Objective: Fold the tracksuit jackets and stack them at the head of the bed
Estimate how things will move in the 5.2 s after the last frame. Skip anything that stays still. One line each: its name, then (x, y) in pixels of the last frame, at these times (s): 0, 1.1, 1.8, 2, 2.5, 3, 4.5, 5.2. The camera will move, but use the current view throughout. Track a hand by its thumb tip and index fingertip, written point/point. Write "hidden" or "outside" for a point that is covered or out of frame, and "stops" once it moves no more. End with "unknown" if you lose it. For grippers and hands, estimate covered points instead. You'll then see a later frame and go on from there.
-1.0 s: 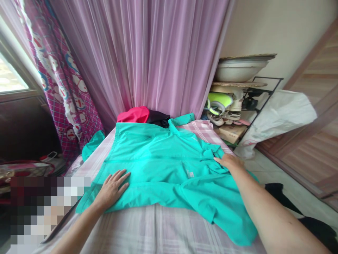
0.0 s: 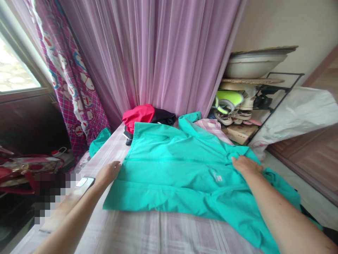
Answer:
teal tracksuit jacket: (182, 171) (175, 174) (173, 177) (172, 176) (173, 178) (173, 180) (172, 177) (168, 174)
left hand: (120, 165)/(121, 164) (117, 164)/(114, 164) (167, 166)/(166, 158) (167, 166)/(166, 158) (167, 157)/(168, 151) (164, 157)/(164, 151) (164, 159)/(160, 166) (163, 157)/(160, 165)
right hand: (232, 157)/(237, 160) (226, 158)/(233, 155) (175, 156)/(176, 148) (170, 153)/(170, 146) (171, 150)/(171, 145) (170, 151)/(170, 145) (174, 140)/(175, 141) (175, 115)/(173, 113)

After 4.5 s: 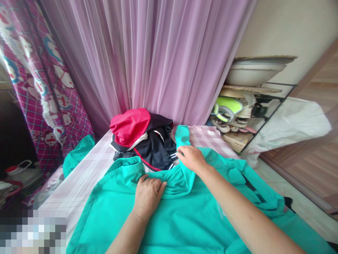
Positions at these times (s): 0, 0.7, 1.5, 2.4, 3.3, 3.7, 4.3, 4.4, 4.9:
teal tracksuit jacket: (177, 208) (171, 204) (179, 203) (170, 191) (176, 201) (176, 197) (172, 200) (171, 199) (176, 209)
red and black tracksuit jacket: (144, 135) (140, 130) (143, 127) stops
left hand: (165, 182)/(160, 191) (163, 179)/(159, 189) (169, 188)/(163, 186) (135, 143)/(137, 136) (142, 178)/(139, 169) (180, 215)/(175, 192) (136, 225)/(129, 201) (128, 227)/(122, 203) outside
right hand: (176, 154)/(177, 154) (175, 122)/(173, 120) (188, 147)/(190, 152) unknown

